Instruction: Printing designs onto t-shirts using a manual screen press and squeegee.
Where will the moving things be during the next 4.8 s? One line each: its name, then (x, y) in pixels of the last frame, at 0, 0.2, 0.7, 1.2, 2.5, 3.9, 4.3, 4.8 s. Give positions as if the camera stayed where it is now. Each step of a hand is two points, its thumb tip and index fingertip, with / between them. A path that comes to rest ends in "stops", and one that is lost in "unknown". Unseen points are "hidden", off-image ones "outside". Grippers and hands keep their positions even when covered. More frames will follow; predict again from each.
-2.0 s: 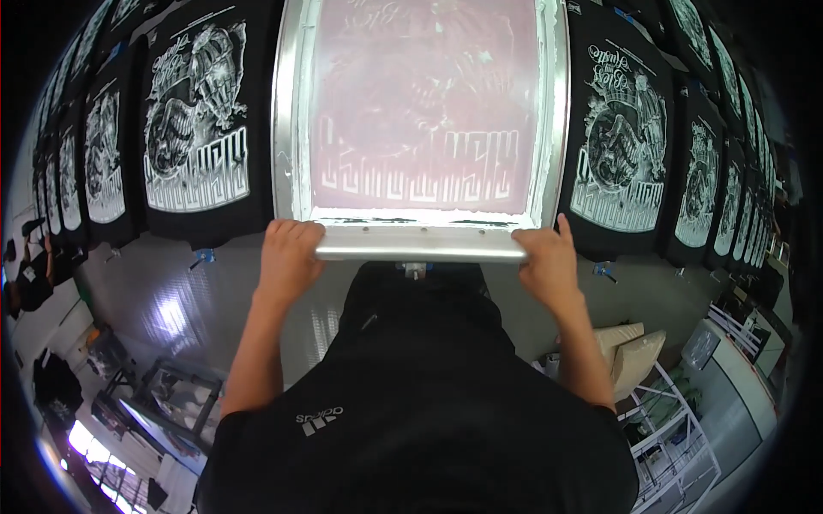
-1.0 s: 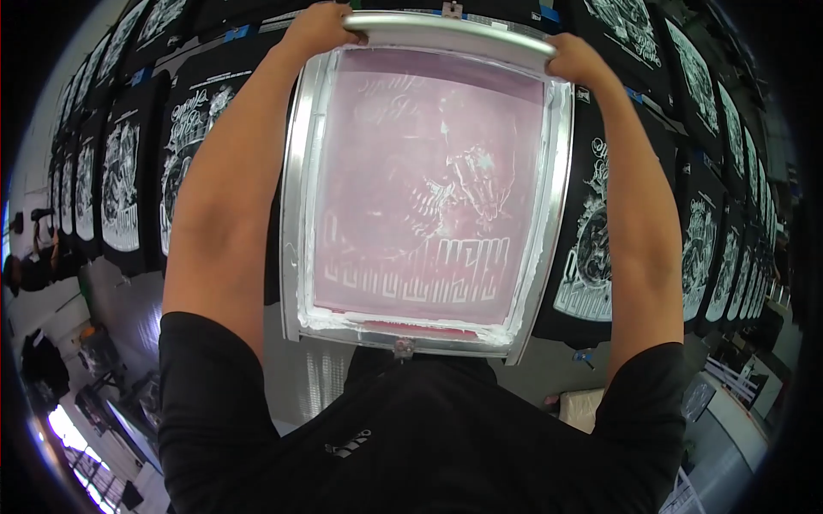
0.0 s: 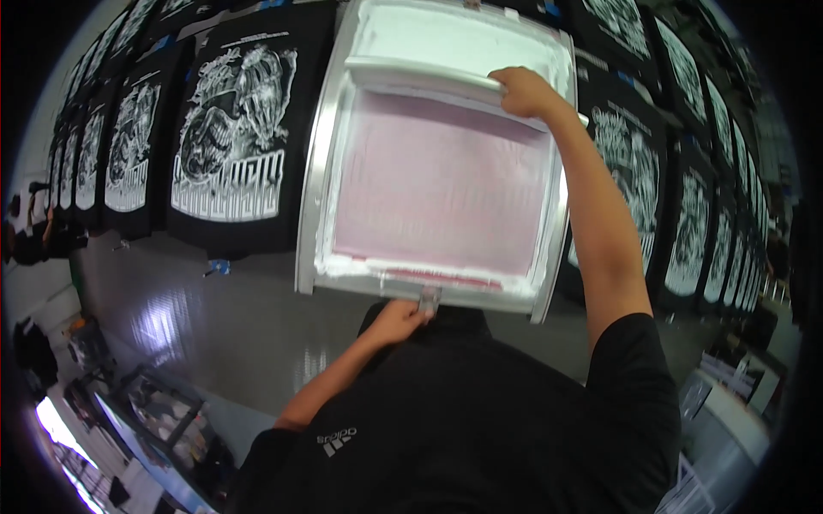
aluminum-handled squeegee: (460, 87) (444, 224) (429, 270) (445, 230) (603, 254) (637, 120) (626, 218) (606, 303)
aluminum-framed printing screen: (441, 152) (443, 142) (429, 143) (441, 143) (588, 189) (582, 193) stops
left hand: (431, 313)/(424, 322) (432, 306)/(423, 317) (414, 313)/(396, 315) (300, 217)/(301, 206) (530, 239)/(515, 226) (591, 101)/(593, 90) (576, 214)/(587, 196) (555, 314)/(565, 300)
right hand: (506, 97)/(488, 79) (490, 234)/(477, 219) (509, 288)/(507, 267) (549, 256)/(552, 240) (655, 276)/(656, 264) (668, 150)/(668, 141) (659, 239)/(658, 226) (643, 315)/(641, 302)

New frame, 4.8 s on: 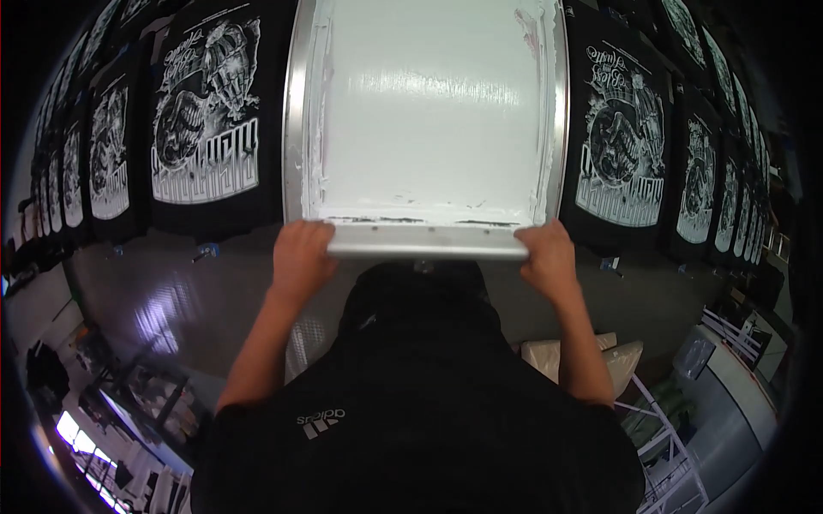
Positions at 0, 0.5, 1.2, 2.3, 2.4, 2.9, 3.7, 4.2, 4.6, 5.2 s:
aluminum-handled squeegee: (427, 240) (438, 27) (430, 235) (429, 159) (428, 236) (431, 145) outside outside (432, 209) (432, 210)
left hand: (328, 257)/(332, 237) (342, 33)/(345, 15) (326, 246)/(332, 222) (312, 131)/(307, 105) (319, 245)/(326, 221) (324, 155)/(332, 134) (389, 183)/(379, 180) (432, 280)/(419, 290) (432, 266)/(425, 277) (316, 246)/(312, 246)
right hand: (529, 260)/(520, 239) (541, 58)/(530, 39) (538, 243)/(527, 225) (559, 146)/(547, 130) (544, 245)/(527, 223) (535, 177)/(524, 148) outside outside (488, 212)/(470, 194) (542, 230)/(543, 207)

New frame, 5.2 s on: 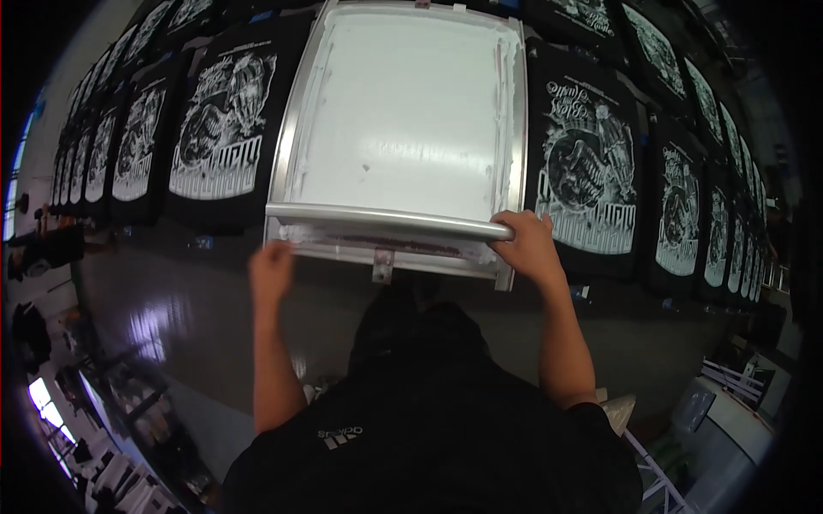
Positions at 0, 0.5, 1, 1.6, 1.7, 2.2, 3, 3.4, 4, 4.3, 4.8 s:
aluminum-handled squeegee: (390, 222) (457, 228) (586, 248) (582, 229) (578, 230) (602, 261) (602, 197) (591, 274) (588, 94) (600, 124) (590, 285)
aluminum-framed printing screen: (406, 128) (449, 142) (572, 172) (574, 173) (572, 169) (582, 170) stops
left hand: (291, 246)/(288, 249) (310, 213)/(310, 206) (487, 222)/(472, 215) (489, 207)/(472, 201) (486, 209)/(470, 201) (550, 251)/(554, 237) (538, 195)/(547, 176) (529, 283)/(540, 265) (537, 75)/(536, 60) (547, 112)/(535, 95) (526, 283)/(538, 267)
right hand: (493, 244)/(495, 222) (564, 244)/(565, 228) (652, 266)/(651, 254) (646, 249)/(645, 235) (645, 249)/(644, 235) (644, 275)/(641, 264) (648, 221)/(643, 205) (637, 292)/(632, 278) (637, 123)/(630, 106) (650, 161)/(645, 151) (632, 296)/(629, 278)

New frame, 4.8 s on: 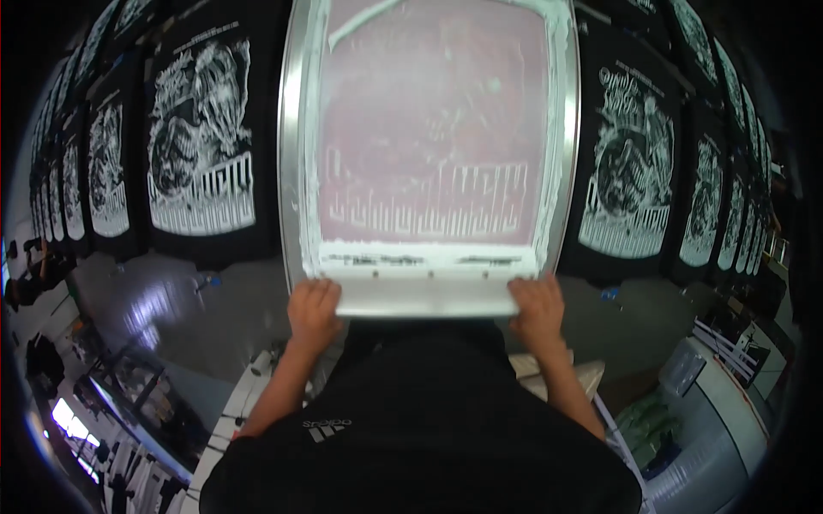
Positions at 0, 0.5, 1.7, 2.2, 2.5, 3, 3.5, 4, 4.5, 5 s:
aluminum-handled squeegee: (428, 292) outside (437, 27) outside outside (433, 105) (432, 282) (427, 221) (605, 253) (618, 230)
aluminum-framed printing screen: (431, 134) (431, 134) (431, 134) (431, 134) (430, 117) (426, 131) (428, 120) (422, 120) (605, 165) (609, 166)
left hand: (328, 292)/(335, 275) outside (343, 30)/(344, 12) (363, 154)/(358, 140) (421, 316)/(417, 322) (425, 305)/(419, 311) (422, 305)/(405, 310) (264, 218)/(269, 213) (508, 235)/(494, 217) (535, 216)/(518, 204)
right hand: (523, 302)/(514, 278) (549, 22)/(535, 5) (547, 60)/(535, 39) outside outside (505, 119)/(480, 99) (498, 292)/(488, 272) (532, 233)/(534, 215) (665, 279)/(668, 263) (675, 250)/(676, 236)

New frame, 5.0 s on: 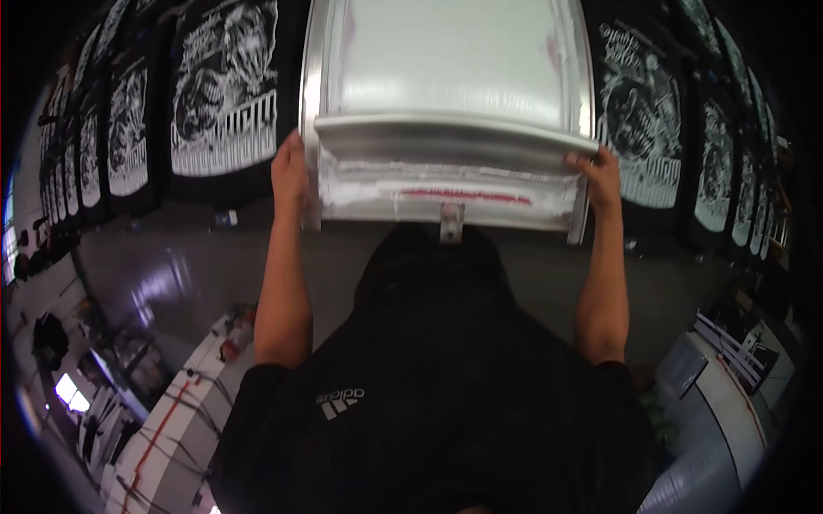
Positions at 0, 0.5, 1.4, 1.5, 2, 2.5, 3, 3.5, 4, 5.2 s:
aluminum-handled squeegee: (455, 141) (450, 140) (455, 5) outside (446, 137) (442, 219) outside (446, 190) (448, 116) (446, 189)
left hand: (294, 136)/(300, 132) (295, 139)/(299, 133) (348, 9)/outside outside (335, 152)/(334, 132) (345, 222)/(350, 200) outside (341, 199)/(345, 174) (344, 128)/(352, 108) (343, 195)/(353, 176)
right hand: (568, 160)/(571, 143) (561, 161)/(563, 143) (564, 35)/(556, 23) outside (563, 157)/(553, 138) (541, 235)/(532, 210) outside (560, 200)/(546, 179) (548, 148)/(538, 120) (543, 209)/(534, 183)

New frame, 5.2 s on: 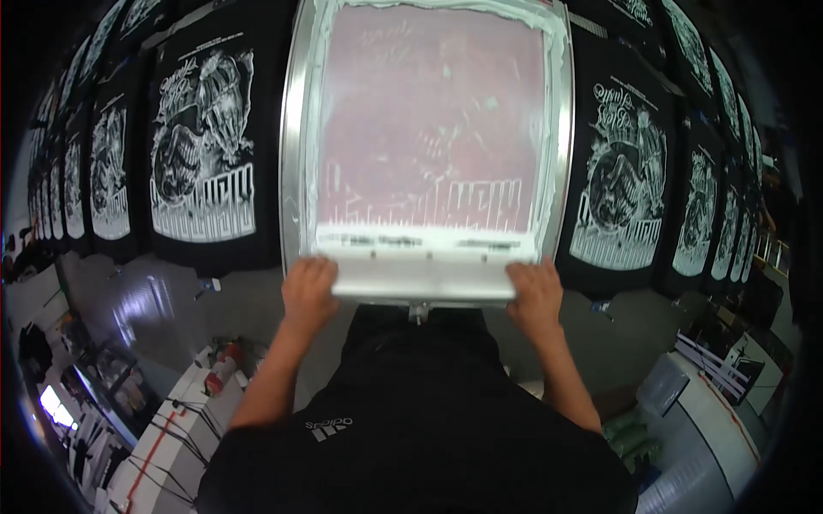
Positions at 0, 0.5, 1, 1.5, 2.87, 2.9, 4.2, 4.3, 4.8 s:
aluminum-handled squeegee: (424, 274) outside outside (442, 33) (493, 258) (510, 260) (604, 246) (605, 255) (650, 186)
aluminum-framed printing screen: (430, 144) (430, 144) (430, 144) (430, 142) (485, 153) (502, 156) (614, 181) stops
left hand: (324, 276)/(332, 260) outside (406, 323)/(399, 322) (424, 319)/(417, 331) (327, 245)/(335, 230) (350, 249)/(351, 234) (527, 230)/(507, 215) (552, 255)/(536, 233) (604, 169)/(605, 156)
right hand: (520, 287)/(512, 263) (543, 22)/(530, 5) (537, 6)/outside (505, 47)/(480, 26) (590, 270)/(592, 251) (606, 275)/(608, 256) (661, 264)/(661, 250) (658, 276)/(660, 262) (684, 211)/(681, 201)

